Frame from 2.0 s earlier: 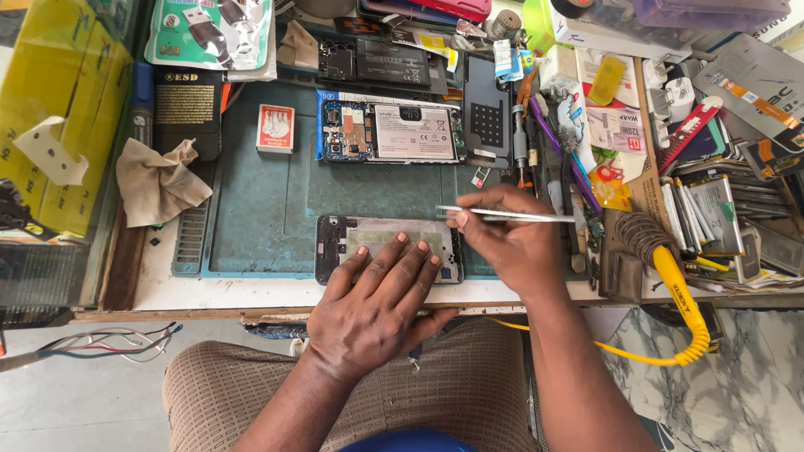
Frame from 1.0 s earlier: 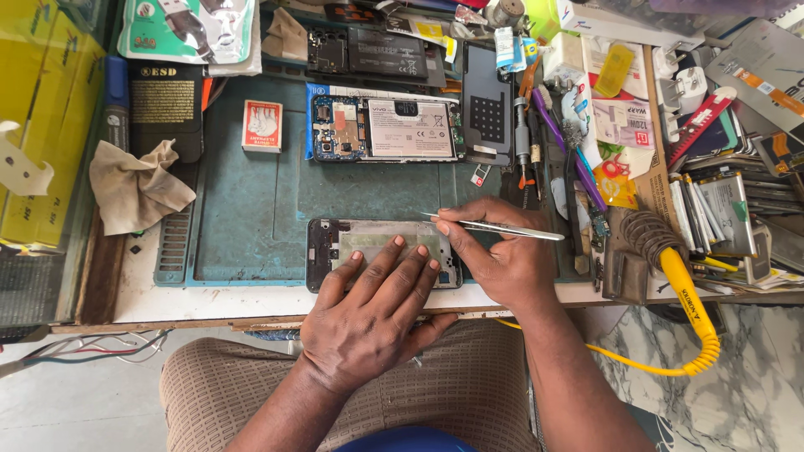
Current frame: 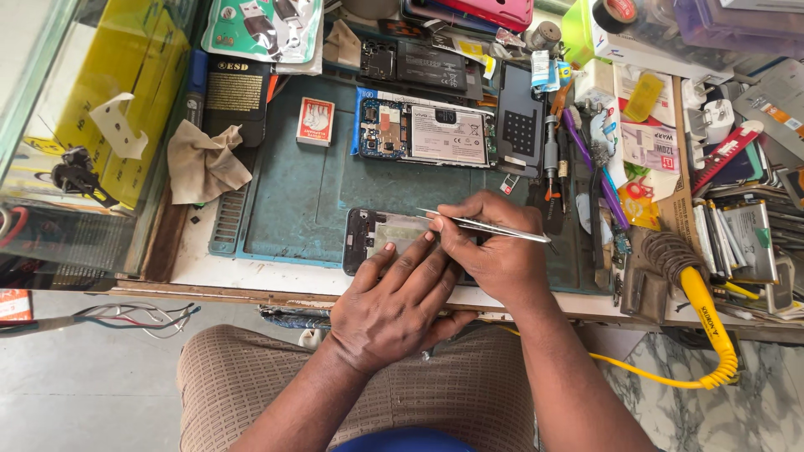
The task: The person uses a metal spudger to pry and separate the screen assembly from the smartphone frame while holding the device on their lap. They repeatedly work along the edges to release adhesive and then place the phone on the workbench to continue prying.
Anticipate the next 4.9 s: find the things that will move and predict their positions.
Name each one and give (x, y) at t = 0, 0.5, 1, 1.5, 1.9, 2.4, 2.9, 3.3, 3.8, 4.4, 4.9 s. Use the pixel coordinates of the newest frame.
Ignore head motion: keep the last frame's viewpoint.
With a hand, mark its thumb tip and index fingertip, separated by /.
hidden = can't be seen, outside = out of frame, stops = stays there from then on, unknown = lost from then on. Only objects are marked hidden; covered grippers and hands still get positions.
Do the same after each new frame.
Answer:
silver metal tweezers: (486, 227) (487, 230) (488, 231) (488, 231) (500, 230) (507, 233) (519, 227) (515, 219) (501, 221) (478, 218) (482, 221)
right hand: (440, 220)/(442, 213) (438, 222)/(446, 216) (436, 217)/(448, 217) (439, 215)/(452, 219) (451, 217)/(460, 218) (467, 220)/(475, 223) (474, 223)/(484, 220) (476, 219)/(481, 217) (460, 220)/(465, 218) (437, 216)/(441, 215) (439, 216)/(445, 214)

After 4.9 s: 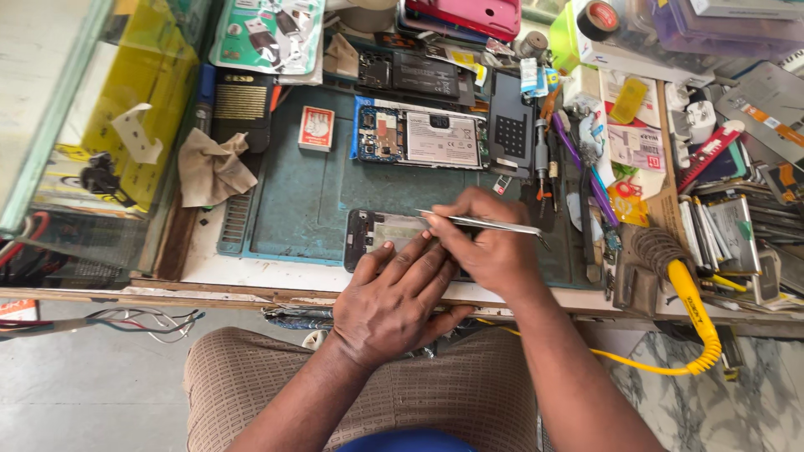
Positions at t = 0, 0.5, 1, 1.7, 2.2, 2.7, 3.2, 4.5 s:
black phone frame with silver-green plate: (411, 245) (409, 244) (410, 243) (408, 243) (411, 242) (405, 242) (404, 238) (399, 222)
silver metal tweezers: (479, 222) (458, 219) (457, 208) (440, 211) (479, 210) (530, 237) (535, 221) (482, 256)
left hand: (467, 309)/(451, 255) (462, 310)/(444, 263) (463, 308)/(444, 262) (462, 307)/(438, 268) (464, 304)/(447, 252) (456, 308)/(445, 251) (455, 300)/(440, 250) (362, 229)/(314, 173)
right hand: (436, 219)/(443, 216) (416, 216)/(430, 214) (409, 215)/(424, 212) (394, 213)/(414, 210) (430, 204)/(446, 206) (492, 214)/(484, 201) (507, 206)/(505, 204) (432, 259)/(463, 238)

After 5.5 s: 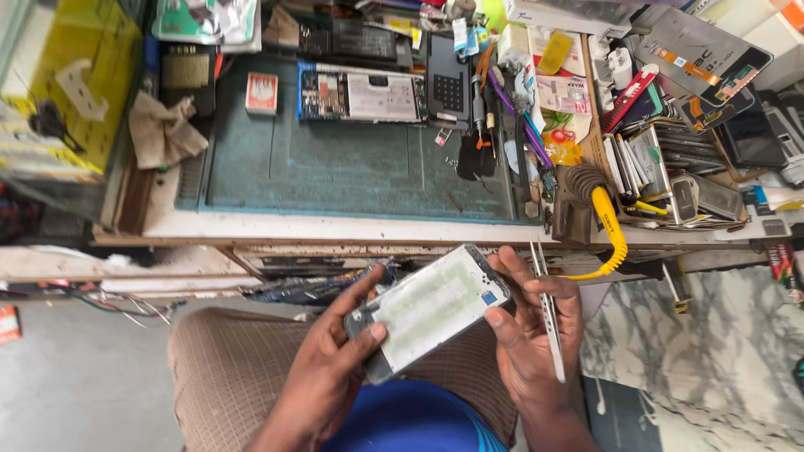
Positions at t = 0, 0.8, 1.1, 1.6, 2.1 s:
black phone frame with silver-green plate: (427, 313) (437, 305) (434, 307) (426, 308) (404, 320)
silver metal tweezers: (548, 310) (550, 304) (544, 304) (511, 275) (478, 278)
left hand: (383, 331)/(381, 278) (402, 324)/(405, 286) (399, 323)/(404, 289) (372, 293)/(404, 304) (361, 265)/(406, 259)
right hand: (489, 319)/(530, 286) (502, 305)/(535, 280) (497, 305)/(527, 282) (478, 279)/(493, 268) (443, 281)/(450, 262)

